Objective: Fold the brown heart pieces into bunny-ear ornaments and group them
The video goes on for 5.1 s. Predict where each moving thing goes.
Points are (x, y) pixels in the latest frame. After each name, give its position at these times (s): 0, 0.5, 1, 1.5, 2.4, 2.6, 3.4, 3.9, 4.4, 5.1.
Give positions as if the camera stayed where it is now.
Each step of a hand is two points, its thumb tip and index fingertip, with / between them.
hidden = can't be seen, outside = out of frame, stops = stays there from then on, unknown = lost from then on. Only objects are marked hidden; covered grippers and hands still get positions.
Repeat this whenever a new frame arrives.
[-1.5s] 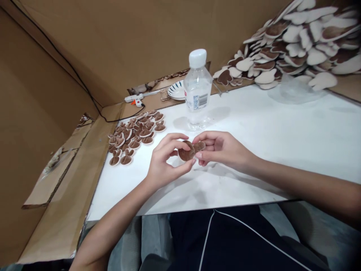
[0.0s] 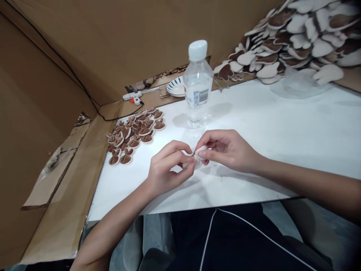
brown bunny-shaped fabric piece with white edging: (197, 155) (199, 156) (200, 158) (201, 158) (201, 156) (201, 157) (187, 150) (189, 145) (192, 146) (189, 140)
left hand: (193, 163)/(193, 165) (195, 166)/(194, 170) (195, 166)/(195, 172) (195, 168)/(195, 175) (195, 166)/(199, 168) (196, 166)/(197, 171) (189, 159)/(191, 162) (184, 154)/(185, 154) (187, 156)/(190, 154) (193, 153)/(190, 152)
right hand: (199, 155)/(199, 153) (199, 157)/(199, 155) (199, 158)/(199, 157) (200, 159)/(200, 158) (201, 156)/(202, 154) (200, 156)/(200, 155) (204, 158)/(199, 154) (202, 158)/(197, 157) (200, 160)/(197, 164) (201, 157)/(201, 156)

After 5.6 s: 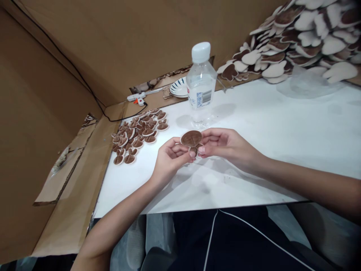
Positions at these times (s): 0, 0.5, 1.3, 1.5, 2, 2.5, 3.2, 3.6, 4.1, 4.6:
brown bunny-shaped fabric piece with white edging: (192, 142) (193, 143) (194, 150) (193, 148) (193, 147) (193, 146) (193, 149) (194, 148) (194, 144) (195, 145)
left hand: (196, 153)/(188, 146) (196, 156)/(185, 137) (193, 151)/(181, 147) (195, 151)/(179, 140) (193, 152)/(184, 147) (191, 152)/(194, 152) (191, 150)/(192, 153) (192, 150)/(193, 153) (192, 150)/(192, 151) (192, 151)/(195, 150)
right hand: (201, 152)/(198, 140) (201, 151)/(195, 144) (198, 155)/(202, 154) (197, 150)/(198, 154) (198, 149)/(199, 154) (199, 154)/(197, 156) (195, 158)/(195, 158) (197, 159)/(195, 159) (198, 151)/(197, 152) (196, 155)/(198, 156)

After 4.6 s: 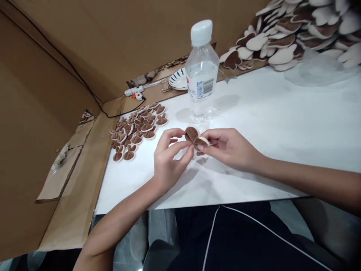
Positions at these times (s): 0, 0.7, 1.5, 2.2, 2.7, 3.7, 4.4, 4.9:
left hand: (192, 146)/(196, 145) (194, 148)/(197, 148) (193, 149)/(196, 151) (193, 148)/(196, 150) (193, 147)/(195, 150) (195, 150)/(190, 147) (197, 150)/(198, 152) (194, 151)/(193, 157)
right hand: (196, 150)/(199, 151) (200, 151)/(198, 156) (201, 153)/(215, 158) (198, 152)/(199, 158) (197, 152)/(198, 157) (198, 144)/(200, 150) (198, 138)/(199, 151) (199, 138)/(200, 150)

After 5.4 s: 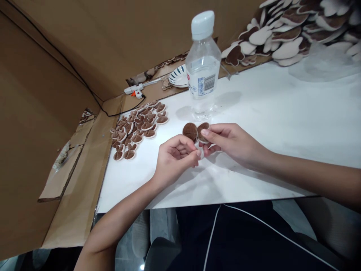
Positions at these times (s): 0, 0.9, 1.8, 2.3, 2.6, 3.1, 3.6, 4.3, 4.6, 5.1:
brown bunny-shaped fabric piece with white edging: (195, 133) (196, 131) (193, 154) (198, 165) (198, 156) (194, 147) (195, 155) (194, 154) (197, 147) (193, 145)
left hand: (202, 152)/(193, 150) (205, 151)/(203, 154) (200, 156)/(193, 156) (196, 158)/(193, 160) (200, 155)/(196, 159) (186, 142)/(185, 145) (195, 149)/(195, 151) (192, 146)/(191, 153) (194, 154)/(198, 154) (191, 148)/(192, 143)
right hand: (202, 131)/(202, 145) (202, 132)/(207, 147) (199, 146)/(212, 159) (201, 161)/(218, 167) (200, 154)/(216, 162) (201, 144)/(215, 155) (202, 154)/(218, 162) (199, 149)/(214, 159) (198, 144)/(211, 157) (199, 142)/(210, 155)

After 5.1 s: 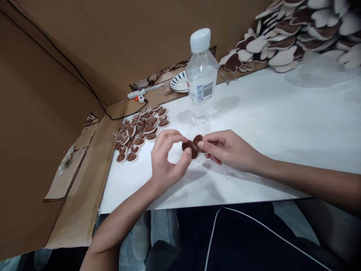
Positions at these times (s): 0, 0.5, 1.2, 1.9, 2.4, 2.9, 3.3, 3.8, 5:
left hand: (191, 150)/(192, 146) (201, 155)/(194, 142) (199, 154)/(191, 141) (197, 147)/(193, 150) (193, 145)/(193, 153) (195, 144)/(194, 146) (196, 145)/(195, 151) (194, 144)/(193, 151) (191, 146)/(186, 132)
right hand: (198, 145)/(209, 157) (199, 153)/(204, 157) (199, 154)/(199, 151) (199, 151)/(201, 151) (200, 147)/(201, 151) (200, 149)/(199, 147) (204, 147)/(205, 150) (200, 146)/(203, 150) (197, 151)/(200, 150)

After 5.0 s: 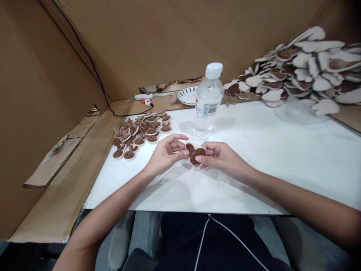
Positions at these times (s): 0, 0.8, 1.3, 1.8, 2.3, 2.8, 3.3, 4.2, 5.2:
brown bunny-shaped fabric piece with white edging: (196, 155) (193, 150) (192, 145) (192, 150) (191, 151) (188, 141) (145, 120) (118, 125) hidden
left hand: (191, 152)/(188, 140) (190, 150)/(187, 138) (190, 151)/(185, 134) (193, 163)/(195, 141) (193, 161)/(190, 140) (185, 150)/(180, 132) (145, 129)/(145, 119) (111, 121)/(115, 123) unknown
right hand: (196, 158)/(198, 158) (197, 156)/(198, 159) (195, 153)/(194, 151) (199, 152)/(197, 151) (198, 158)/(198, 155) (199, 149)/(197, 145) (201, 147)/(199, 149) stops

